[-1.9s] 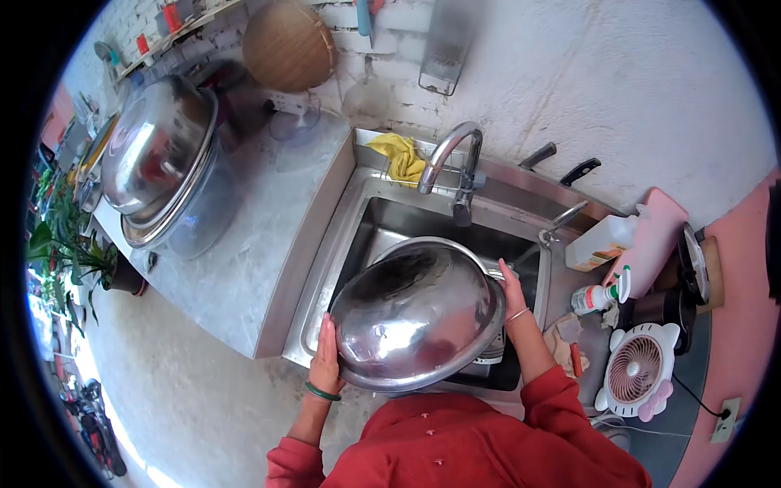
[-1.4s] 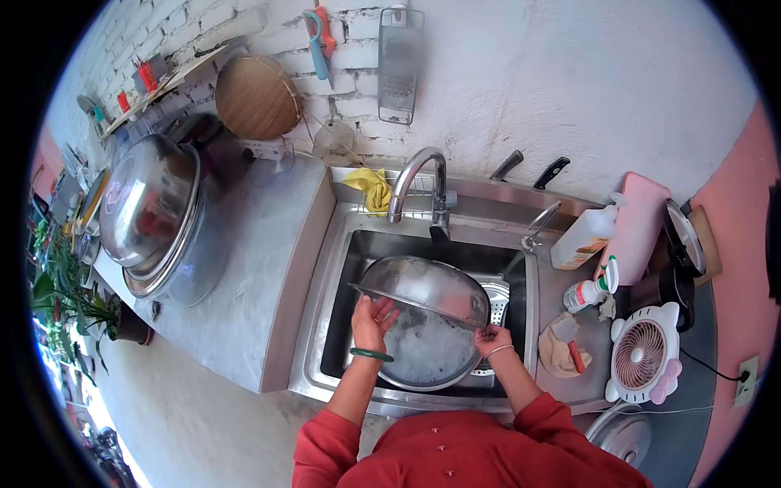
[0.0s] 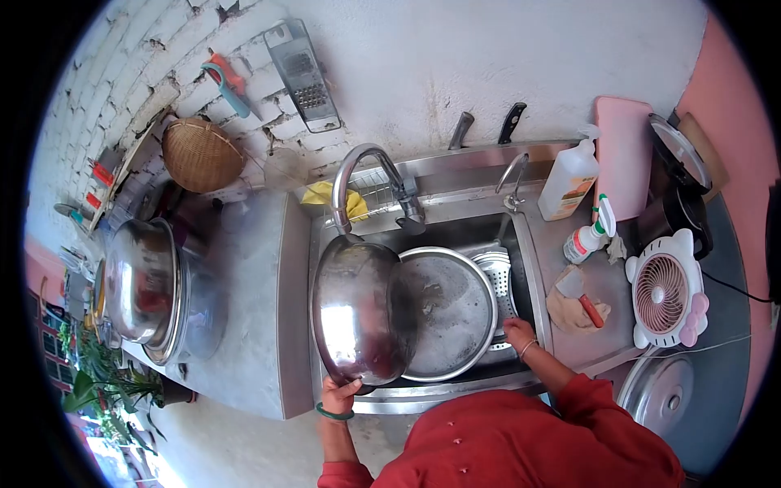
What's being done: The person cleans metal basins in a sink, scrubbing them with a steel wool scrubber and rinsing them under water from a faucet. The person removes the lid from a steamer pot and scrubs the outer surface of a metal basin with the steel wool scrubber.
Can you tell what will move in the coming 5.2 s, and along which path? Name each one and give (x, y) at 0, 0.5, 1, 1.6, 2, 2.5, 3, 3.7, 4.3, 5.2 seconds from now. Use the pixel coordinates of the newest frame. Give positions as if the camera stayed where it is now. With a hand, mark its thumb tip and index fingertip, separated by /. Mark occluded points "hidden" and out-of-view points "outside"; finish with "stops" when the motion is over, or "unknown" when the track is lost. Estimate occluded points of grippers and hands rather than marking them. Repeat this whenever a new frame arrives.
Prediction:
steel basin with blackened bottom: (362, 311) (383, 312) (367, 312) (333, 318) (302, 340) (309, 343) (305, 340) (312, 336) (374, 317) (404, 310)
left hand: (362, 384)/(354, 369) (370, 392)/(363, 377) (353, 380)/(346, 360) (323, 404)/(310, 371) (307, 437)/(287, 404) (311, 432)/(295, 398) (304, 426)/(288, 392) (312, 423)/(294, 389) (366, 373)/(359, 354) (393, 365)/(390, 347)
right hand: (504, 328)/(503, 324) (504, 323)/(500, 320) (498, 367)/(500, 365) (490, 326)/(490, 312) (443, 337)/(451, 303) (450, 322)/(456, 323) (447, 291)/(432, 297) (418, 361)/(415, 346) (441, 368)/(444, 363) (429, 270)/(428, 255)

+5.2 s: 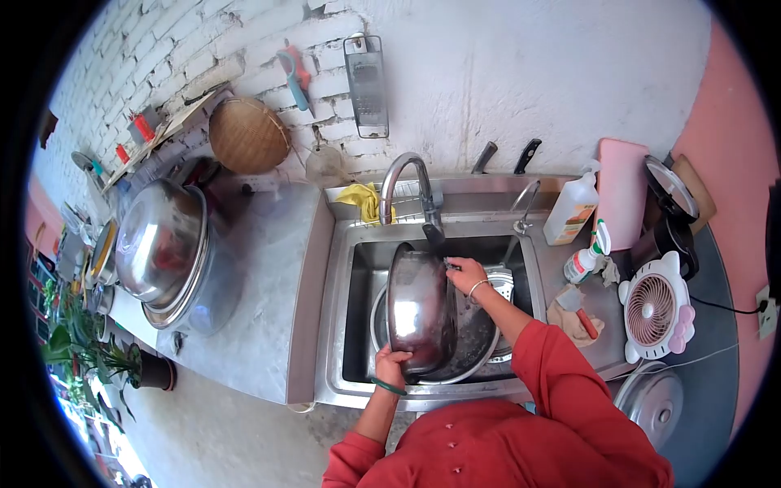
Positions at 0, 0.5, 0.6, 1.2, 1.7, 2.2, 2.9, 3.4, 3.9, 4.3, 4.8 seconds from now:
steel basin with blackened bottom: (420, 309) (413, 311) (412, 311) (415, 306) (407, 294) (407, 294) (407, 294) (407, 294) (407, 294) (409, 312) (417, 325)
steel wool scrubber: (449, 266) (490, 290) (493, 274) (573, 197) (577, 185) (581, 175) (577, 178) (572, 176) (488, 272) (374, 266) (370, 273)
left hand: (408, 355)/(407, 338) (396, 364)/(396, 348) (393, 364)/(391, 349) (382, 342)/(377, 333) (510, 254)/(511, 238) (569, 174)/(564, 170) (569, 173)/(563, 165) (566, 170)/(559, 163) (474, 273)/(472, 261) (375, 311)/(369, 293) (379, 320)/(374, 304)
right hand: (448, 272)/(448, 260) (515, 266)/(486, 278) (518, 253)/(491, 262) (590, 190)/(575, 185) (595, 183)/(578, 177) (608, 184)/(601, 186) (577, 139)/(577, 157) (572, 142)/(575, 159) (530, 228)/(518, 214) (381, 275)/(370, 253) (373, 288)/(366, 258)

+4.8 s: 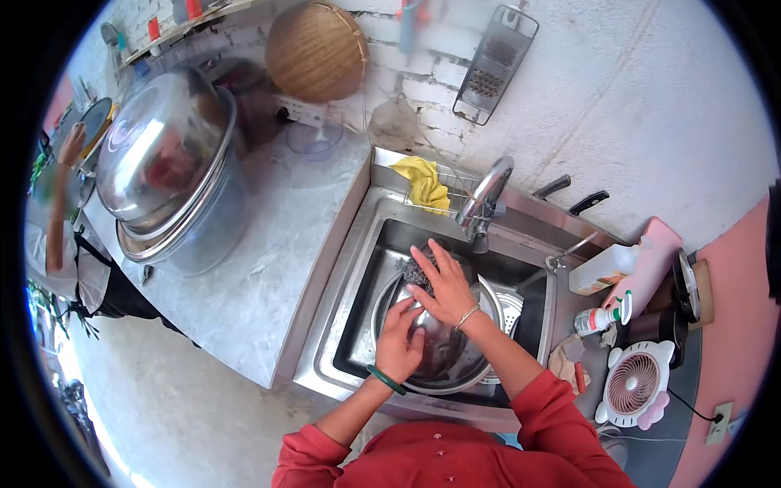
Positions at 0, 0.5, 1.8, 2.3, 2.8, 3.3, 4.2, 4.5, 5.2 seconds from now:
steel basin with blackened bottom: (433, 332) (415, 316) (453, 305) (448, 322) (438, 327) (441, 328) (431, 315) (427, 309) (432, 322)
steel wool scrubber: (419, 271) (446, 311) (454, 326) (459, 268) (453, 274) (450, 264) (474, 275) (422, 369) (446, 275)
left hand: (417, 329)/(417, 310) (375, 304)/(359, 293) (429, 335)/(431, 342) (433, 345)/(431, 351) (425, 345)/(425, 349) (427, 350)/(424, 350) (410, 348)/(408, 347) (396, 343)/(395, 338) (408, 348)/(405, 346)
right hand: (416, 288)/(419, 252) (446, 303)/(445, 293) (451, 337)/(460, 303) (454, 270)/(459, 266) (449, 279)/(453, 264) (446, 278)/(454, 263) (470, 276)/(468, 272) (435, 359)/(432, 333) (440, 271)/(443, 254)

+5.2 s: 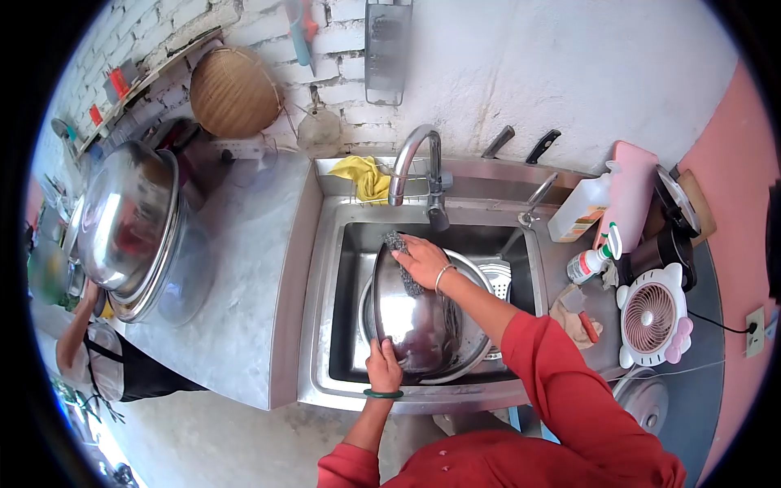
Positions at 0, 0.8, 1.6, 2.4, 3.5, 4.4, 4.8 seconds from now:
steel basin with blackened bottom: (416, 311) (386, 338) (387, 346) (399, 320) (376, 333) (271, 359) (261, 362)
steel wool scrubber: (404, 260) (373, 259) (375, 286) (322, 396) (307, 387) (263, 409) (254, 325)
left hand: (387, 341)/(386, 341) (347, 391)/(348, 402) (330, 403)/(337, 407) (329, 397)/(336, 405) (301, 419)/(315, 418) (251, 436)/(272, 433) (247, 439)/(265, 439)
right hand: (395, 257)/(397, 240) (343, 255)/(377, 251) (333, 287)/(381, 280) (306, 389)/(339, 369) (292, 388)/(313, 366) (271, 417)/(228, 379) (234, 316)/(234, 294)

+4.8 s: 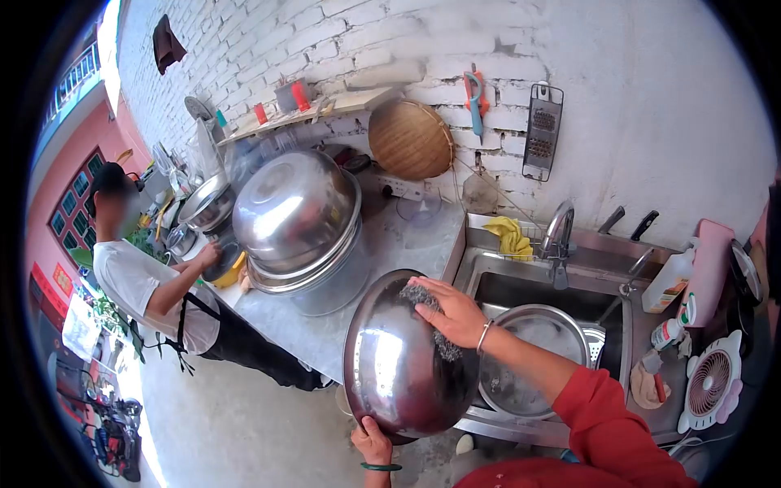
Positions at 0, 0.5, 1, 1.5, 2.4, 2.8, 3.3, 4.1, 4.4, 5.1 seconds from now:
steel basin with blackened bottom: (410, 356) (413, 348) (420, 343) (422, 346) (442, 367) (440, 359) (461, 362) (452, 371) (458, 352) (447, 368)
steel wool scrubber: (433, 320) (425, 307) (419, 326) (416, 337) (436, 321) (481, 281) (467, 313) (454, 295) (415, 402) (469, 307)
left hand: (369, 416)/(380, 423) (364, 400)/(375, 410) (385, 388)/(392, 393) (395, 397)/(399, 396) (397, 416)/(402, 421) (374, 426)/(383, 435) (400, 417)/(405, 426) (387, 385)/(392, 401) (395, 398)/(396, 400) (388, 402)/(393, 397)
right hand: (422, 309)/(420, 295) (410, 304)/(413, 299) (410, 314)/(411, 288) (412, 329)/(408, 285) (416, 311)/(426, 305) (467, 272)/(467, 283) (457, 305)/(461, 300) (443, 288)/(447, 292) (426, 406)/(407, 371) (457, 309)/(446, 293)

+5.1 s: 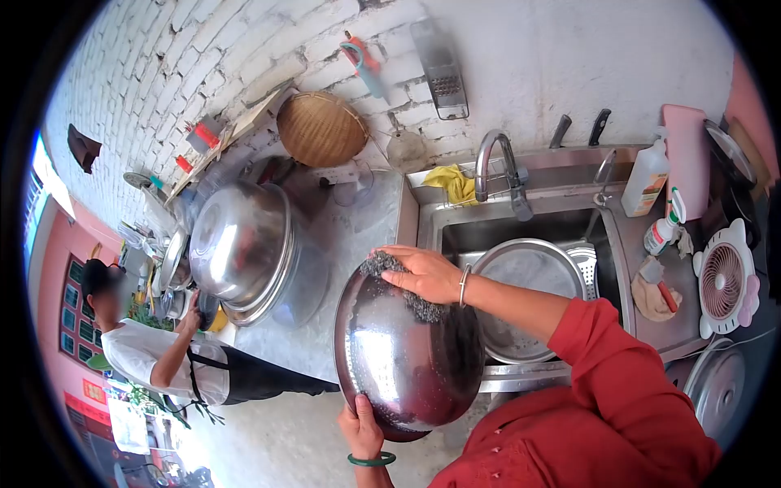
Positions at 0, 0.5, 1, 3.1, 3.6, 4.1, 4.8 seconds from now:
steel basin with blackened bottom: (409, 348) (409, 335) (408, 329) hidden hidden (466, 314) (413, 338)
steel wool scrubber: (403, 284) (414, 289) (399, 352) hidden hidden (426, 351) (409, 346)
left hand: (358, 398)/(367, 390) (357, 380)/(369, 374) (352, 375)/(364, 369) unknown
right hand: (387, 293)/(376, 277) (404, 282)/(391, 266) (404, 336)/(376, 309) unknown

